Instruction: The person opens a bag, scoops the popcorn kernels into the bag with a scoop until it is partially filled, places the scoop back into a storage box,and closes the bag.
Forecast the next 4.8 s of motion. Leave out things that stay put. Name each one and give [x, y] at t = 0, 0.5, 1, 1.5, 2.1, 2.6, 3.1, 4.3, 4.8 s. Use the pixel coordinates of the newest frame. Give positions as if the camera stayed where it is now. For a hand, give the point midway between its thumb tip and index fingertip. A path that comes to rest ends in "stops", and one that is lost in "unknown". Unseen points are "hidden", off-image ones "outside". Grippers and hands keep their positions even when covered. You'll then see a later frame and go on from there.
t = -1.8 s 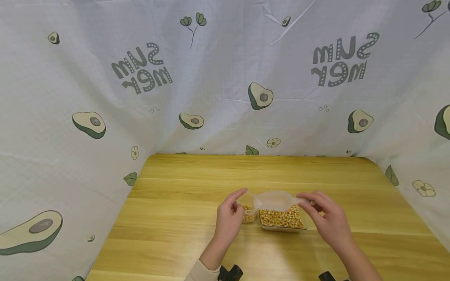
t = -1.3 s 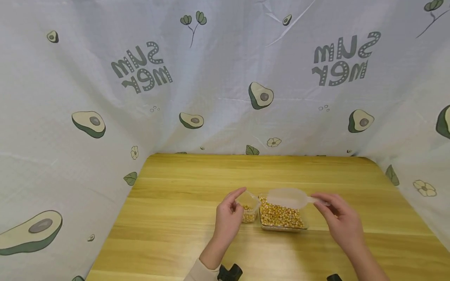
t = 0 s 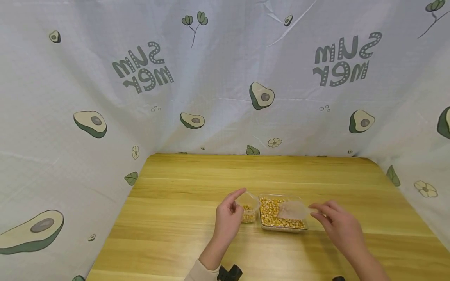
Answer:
translucent plastic scoop: [296, 210] [288, 211] [287, 212] [288, 212] [290, 212] [290, 210] [291, 203] [273, 201] [272, 201]
right hand: [320, 214] [313, 216] [312, 215] [313, 214] [315, 215] [317, 214] [320, 207] [305, 202] [302, 201]

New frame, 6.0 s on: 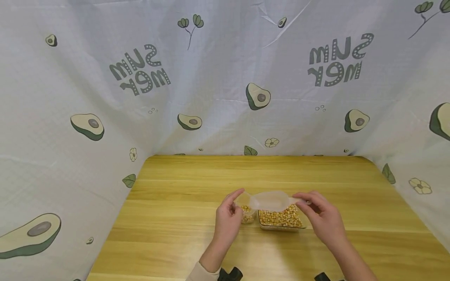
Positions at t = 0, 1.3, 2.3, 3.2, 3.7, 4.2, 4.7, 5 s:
translucent plastic scoop: [273, 201] [299, 213] [289, 215] [283, 214] [284, 214] [286, 213] [286, 210] [285, 205]
right hand: [305, 201] [327, 211] [314, 217] [310, 217] [312, 216] [313, 216] [314, 213] [314, 209]

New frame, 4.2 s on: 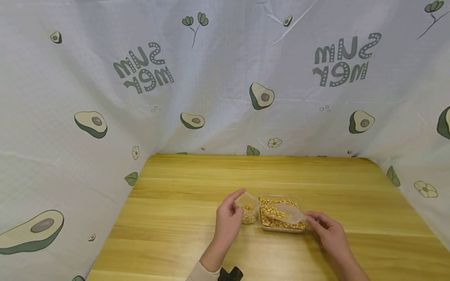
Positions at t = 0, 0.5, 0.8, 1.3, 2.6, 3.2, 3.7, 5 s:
translucent plastic scoop: [288, 214] [288, 211] [288, 206] [281, 203] [275, 202] [277, 203] [284, 203] [290, 212]
right hand: [316, 218] [317, 215] [318, 210] [313, 205] [306, 200] [308, 204] [318, 204] [317, 214]

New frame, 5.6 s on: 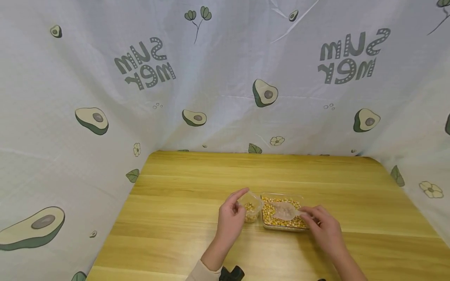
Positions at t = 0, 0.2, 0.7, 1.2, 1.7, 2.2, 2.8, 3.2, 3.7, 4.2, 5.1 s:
translucent plastic scoop: [285, 211] [285, 211] [286, 212] [289, 212] [292, 210] [291, 205] [281, 203] [277, 202] [277, 203] [277, 203] [293, 204]
right hand: [310, 215] [310, 216] [313, 216] [317, 217] [321, 215] [322, 209] [312, 205] [309, 202] [308, 203] [308, 204] [326, 208]

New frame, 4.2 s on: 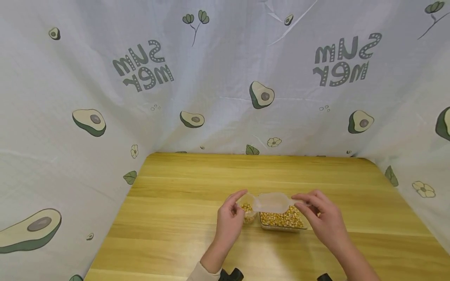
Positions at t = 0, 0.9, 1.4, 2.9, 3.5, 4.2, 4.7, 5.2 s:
translucent plastic scoop: [274, 203] [290, 204] [296, 211] [283, 216] [284, 215] [287, 213] [292, 209] [291, 207]
right hand: [304, 203] [323, 207] [326, 209] [307, 217] [309, 216] [316, 216] [322, 214] [322, 210]

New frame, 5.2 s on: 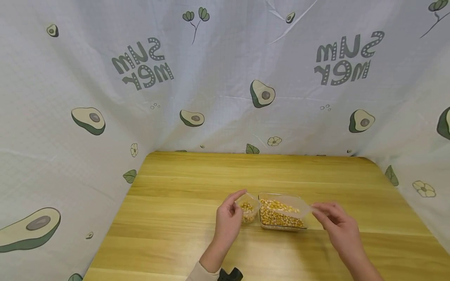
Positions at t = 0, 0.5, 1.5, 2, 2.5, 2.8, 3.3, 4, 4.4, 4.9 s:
translucent plastic scoop: [291, 207] [283, 205] [277, 202] [278, 203] [287, 201] [294, 205] [291, 210] [284, 210] [285, 210] [291, 207]
right hand: [323, 210] [314, 208] [305, 203] [307, 206] [320, 203] [323, 209] [318, 214] [308, 215] [312, 213] [322, 213]

